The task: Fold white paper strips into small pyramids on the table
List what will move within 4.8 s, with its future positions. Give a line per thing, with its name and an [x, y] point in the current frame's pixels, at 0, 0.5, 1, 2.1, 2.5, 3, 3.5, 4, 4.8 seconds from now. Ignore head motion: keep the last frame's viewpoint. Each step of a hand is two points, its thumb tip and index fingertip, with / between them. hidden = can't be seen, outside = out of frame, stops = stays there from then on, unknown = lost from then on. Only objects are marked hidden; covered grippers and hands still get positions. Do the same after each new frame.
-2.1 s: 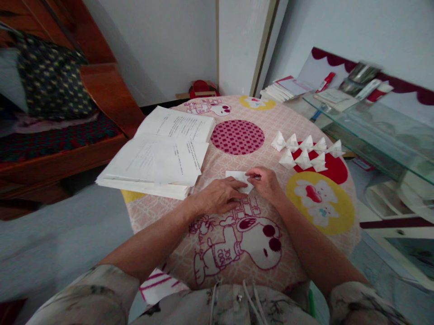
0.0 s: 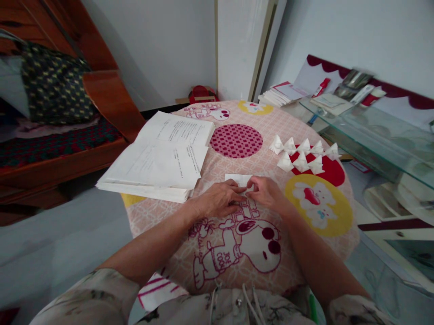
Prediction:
right hand: [251, 191]/[249, 188] [263, 181]/[260, 181] [248, 180]/[242, 175] [251, 176]/[245, 177] [252, 181]/[246, 183] [263, 178]/[253, 170] [268, 178]/[260, 178] [267, 177]/[260, 179] [260, 177]/[257, 180]

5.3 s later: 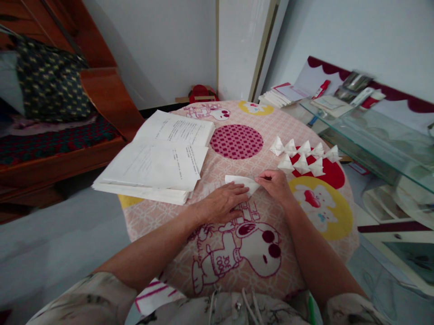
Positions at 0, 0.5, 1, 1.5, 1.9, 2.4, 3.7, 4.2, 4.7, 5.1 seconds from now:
right hand: [256, 178]/[260, 185] [253, 179]/[258, 186] [254, 179]/[260, 187] [256, 178]/[259, 184] [266, 176]/[257, 174] [269, 175]/[263, 176] [266, 179]/[261, 176] [266, 180]/[261, 177] [264, 181]/[260, 177] [260, 181]/[261, 180]

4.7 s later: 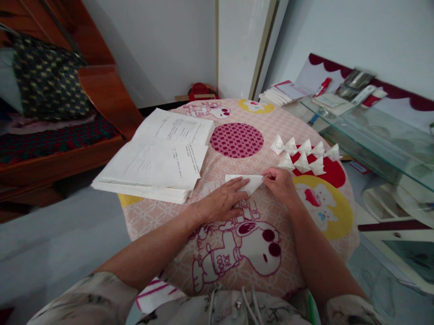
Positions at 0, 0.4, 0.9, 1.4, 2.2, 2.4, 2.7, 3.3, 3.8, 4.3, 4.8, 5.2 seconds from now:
partly folded white paper: [248, 184] [248, 184] [247, 183] [245, 182] [241, 193] [241, 194] [242, 194] [243, 192] [244, 191] [244, 183] [245, 184] [247, 186]
right hand: [264, 180]/[260, 176] [260, 180]/[261, 179] [250, 185]/[251, 184] [248, 183]/[248, 178] [243, 194]/[240, 192] [243, 195]/[241, 193] [243, 196]/[240, 193] [245, 193]/[241, 190] [245, 190]/[242, 188] [243, 184]/[245, 189] [246, 186]/[251, 192] [250, 182]/[256, 189]

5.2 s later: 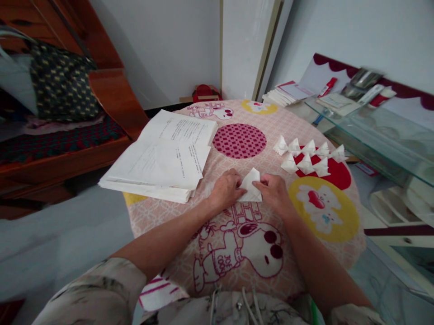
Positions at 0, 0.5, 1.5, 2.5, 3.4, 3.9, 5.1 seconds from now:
partly folded white paper: [250, 187] [248, 184] [246, 185] [248, 184] [247, 183] [241, 181] [243, 184]
left hand: [243, 190]/[238, 191] [237, 181]/[240, 179] [237, 181]/[240, 181] [239, 192]/[242, 189] [247, 204]/[246, 195] [251, 205]/[250, 190] [242, 198]/[235, 196]
right hand: [253, 183]/[258, 190] [257, 185]/[259, 185] [252, 181]/[248, 183] [259, 188]/[253, 193] [259, 176]/[257, 177] [250, 181]/[249, 182] [250, 184]/[251, 185]

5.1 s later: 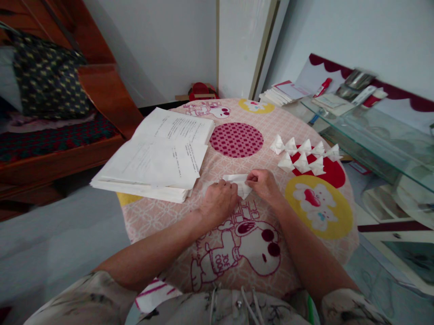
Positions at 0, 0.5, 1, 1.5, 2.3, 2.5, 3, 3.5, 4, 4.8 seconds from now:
partly folded white paper: [240, 183] [241, 185] [243, 184] [244, 184] [245, 181] [248, 178] [249, 175] [250, 176] [244, 175] [241, 177]
left hand: [239, 197]/[232, 195] [232, 178]/[230, 175] [233, 182]/[231, 184] [242, 182]/[236, 186] [235, 182]/[235, 184] [233, 181]/[232, 184] [231, 179]/[225, 182] [235, 169]/[234, 165] [241, 179]/[241, 168] [240, 182]/[239, 173]
right hand: [248, 183]/[248, 184] [248, 183]/[247, 183] [251, 182]/[255, 178] [247, 179]/[248, 181] [249, 177]/[249, 177] [255, 174]/[256, 173] [261, 169]/[261, 171] [263, 167]/[265, 174] [244, 177]/[246, 178] [240, 185]/[240, 189]

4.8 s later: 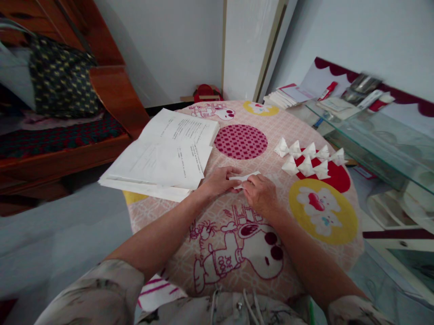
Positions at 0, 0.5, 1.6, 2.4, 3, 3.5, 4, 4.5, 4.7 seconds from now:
partly folded white paper: [244, 179] [244, 182] [245, 185] [245, 186] [246, 186] [249, 186] [248, 187] stops
left hand: [244, 184]/[242, 175] [233, 182]/[240, 174] [231, 179]/[241, 178] [237, 188]/[233, 192] [238, 185]/[239, 182] [239, 186]/[241, 184] [243, 189]/[242, 186] [243, 184]/[243, 186] [241, 185]/[243, 187]
right hand: [244, 187]/[243, 191] [253, 177]/[248, 170] [254, 178]/[251, 182] [256, 187]/[249, 189] [250, 185]/[249, 182] [254, 182]/[254, 184] [254, 182]/[252, 185] [250, 184]/[248, 188] [251, 184]/[250, 188]

